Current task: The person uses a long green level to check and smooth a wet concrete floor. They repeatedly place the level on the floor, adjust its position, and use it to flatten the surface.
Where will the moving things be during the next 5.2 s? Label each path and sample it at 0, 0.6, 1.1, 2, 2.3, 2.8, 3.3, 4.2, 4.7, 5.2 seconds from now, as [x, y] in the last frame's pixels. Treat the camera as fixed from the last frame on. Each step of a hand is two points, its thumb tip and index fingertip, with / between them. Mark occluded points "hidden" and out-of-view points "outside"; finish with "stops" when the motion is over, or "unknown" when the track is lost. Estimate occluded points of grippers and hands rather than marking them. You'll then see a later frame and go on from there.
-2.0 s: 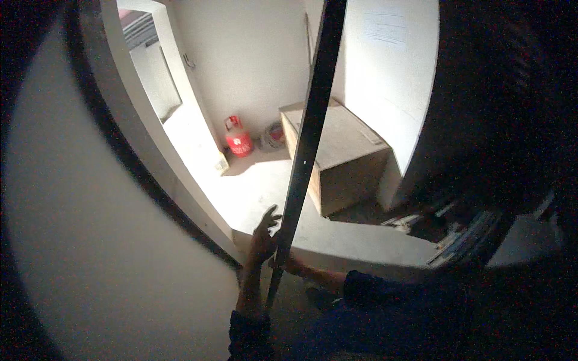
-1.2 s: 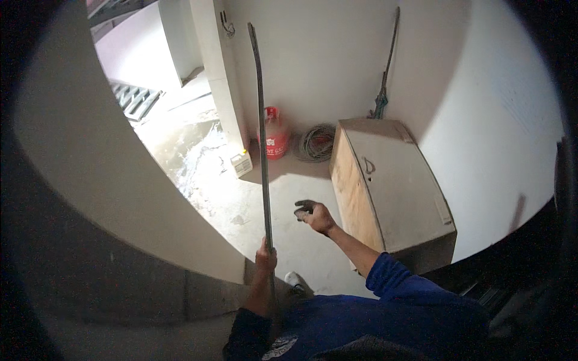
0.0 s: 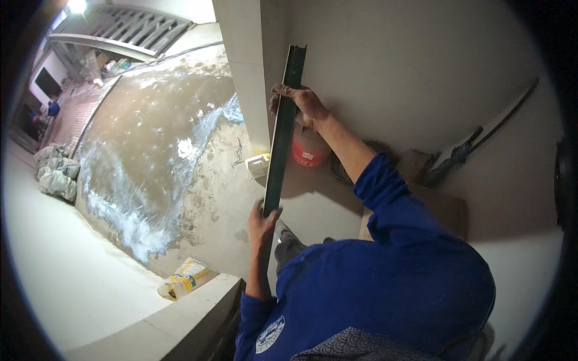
long green metal level bar: [272, 194] [260, 133] [256, 157] [248, 118] [246, 117] [236, 133] [220, 164] [223, 191] [231, 222] [268, 220]
left hand: [278, 210]/[269, 203] [267, 124]/[261, 122] [267, 117]/[257, 117] [252, 113]/[245, 119] [250, 112]/[244, 118] [239, 129]/[231, 133] [230, 134]/[221, 140] [228, 195]/[224, 195] [241, 241]/[236, 242] [279, 296]/[287, 307]
right hand: [278, 86]/[274, 93] [261, 75]/[253, 78] [254, 68]/[253, 75] [233, 80]/[236, 84] [230, 80]/[234, 83] [221, 82]/[222, 87] [215, 115]/[214, 107] [210, 110]/[208, 103] [190, 122]/[178, 120] [244, 117]/[228, 112]

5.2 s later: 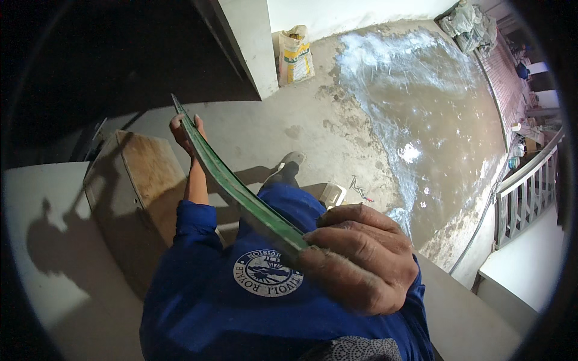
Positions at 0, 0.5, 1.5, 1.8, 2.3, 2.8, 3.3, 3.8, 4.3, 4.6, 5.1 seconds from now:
long green metal level bar: [212, 165] [213, 187] [321, 140] [320, 129] [318, 133] [320, 134] [328, 119] stops
left hand: [198, 116]/[183, 116] [198, 124]/[179, 128] [279, 134]/[284, 124] [283, 132]/[290, 122] [295, 138]/[301, 131] [293, 137]/[298, 129] [268, 125]/[266, 115] [278, 104]/[274, 100] [315, 72]/[312, 70] [325, 63]/[319, 62] [320, 67]/[314, 67]
right hand: [291, 256]/[307, 247] [259, 304]/[286, 290] [408, 175]/[410, 174] [392, 174]/[399, 178] [374, 225]/[381, 220] [375, 232]/[381, 227] [409, 243]/[418, 233] [398, 245]/[402, 240] [394, 247]/[397, 247] [393, 246]/[395, 249] [385, 243]/[389, 246]

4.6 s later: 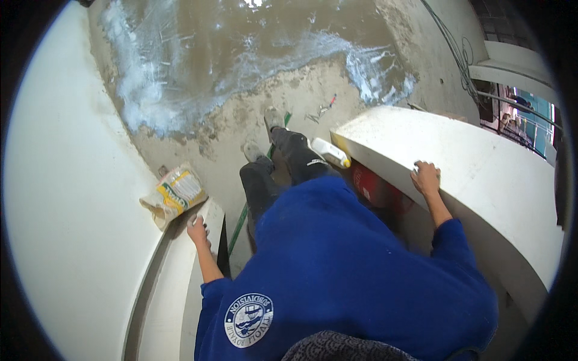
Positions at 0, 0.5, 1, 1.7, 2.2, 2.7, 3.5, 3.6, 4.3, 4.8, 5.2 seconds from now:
long green metal level bar: [253, 190] [253, 190] [253, 190] [253, 190] [253, 190] [253, 190] [262, 172] [263, 169] [268, 160] [266, 155] [266, 153]
left hand: [200, 216]/[197, 215] [212, 232]/[210, 231] [212, 223]/[210, 221] [224, 240]/[223, 238] [234, 218]/[230, 214] [305, 215]/[304, 210] [269, 177]/[262, 173] [269, 173]/[261, 169] [265, 167]/[263, 163] [264, 163]/[259, 161] [264, 162]/[260, 157]
right hand: [414, 174]/[418, 168] [408, 179]/[412, 172] [410, 177]/[414, 168] [410, 174]/[409, 166] [388, 164]/[388, 154] [335, 175]/[333, 170] [287, 145]/[290, 145] [285, 142]/[289, 142] [280, 127]/[277, 129] stops

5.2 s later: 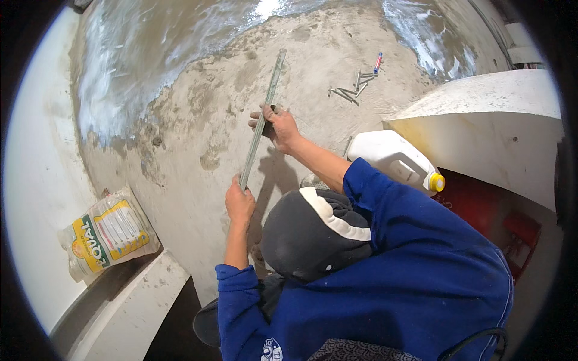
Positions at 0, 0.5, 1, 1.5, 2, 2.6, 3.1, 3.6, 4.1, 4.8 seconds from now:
long green metal level bar: [247, 170] [259, 171] [244, 171] [223, 196] [239, 215] [237, 239] [218, 253] outside outside outside
left hand: [247, 190]/[239, 178] [256, 194]/[249, 185] [251, 191]/[244, 189] [250, 155]/[226, 138] [259, 167]/[253, 156] [266, 161]/[259, 154] [235, 211]/[225, 197] outside outside outside
right hand: [269, 98]/[259, 109] [291, 94]/[273, 105] [291, 67]/[276, 75] [248, 69]/[244, 72] [266, 91]/[269, 101] [279, 86]/[277, 95] [267, 75]/[257, 77] outside/[134, 355] outside unknown

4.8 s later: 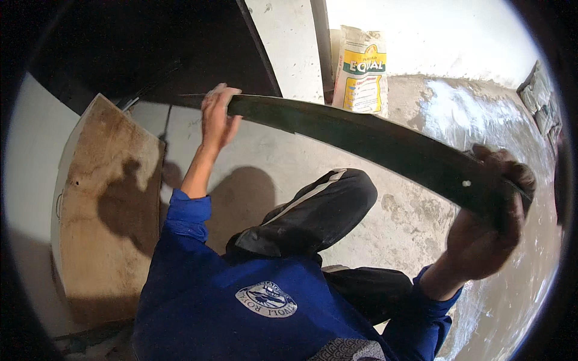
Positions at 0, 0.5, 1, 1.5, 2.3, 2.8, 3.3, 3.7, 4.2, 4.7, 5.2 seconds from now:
long green metal level bar: [289, 116] [344, 151] [322, 190] [307, 196] [298, 199] [302, 202] [301, 201] [308, 200] [319, 186] [311, 178] [315, 178]
left hand: [238, 111]/[235, 91] [294, 149]/[302, 131] [305, 186]/[308, 175] [253, 162]/[259, 154] [240, 161]/[248, 152] [239, 159]/[246, 152] [242, 160]/[250, 153] [246, 150]/[254, 144] [247, 137]/[256, 133] [242, 139]/[251, 133] [301, 182]/[312, 167]
right hand: [517, 212]/[515, 157] [457, 208]/[455, 194] [403, 249]/[412, 241] [401, 270]/[407, 268] [387, 283]/[392, 275] [384, 283]/[390, 276] [385, 284]/[390, 275] [398, 278]/[398, 276] [408, 255]/[410, 254] [409, 249]/[412, 244] [420, 242]/[419, 235]

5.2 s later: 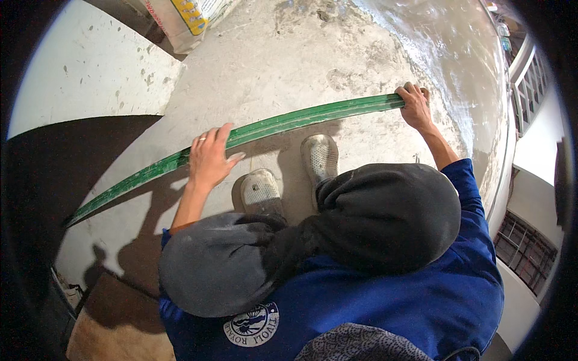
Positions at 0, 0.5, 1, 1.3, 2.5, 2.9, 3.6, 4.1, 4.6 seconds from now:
long green metal level bar: [242, 135] [247, 143] [161, 160] [129, 267] hidden hidden [221, 98] [246, 148] [230, 160]
left hand: [234, 156]/[225, 129] [238, 141]/[236, 139] [139, 178]/[148, 157] [83, 244]/[62, 234] [111, 295]/[74, 329] [97, 267]/[60, 289] [204, 124]/[184, 108] [212, 164]/[205, 157] [216, 164]/[209, 163]
right hand: [403, 100]/[398, 94] [415, 105]/[408, 97] [412, 86]/[400, 73] [445, 153]/[465, 132] unknown

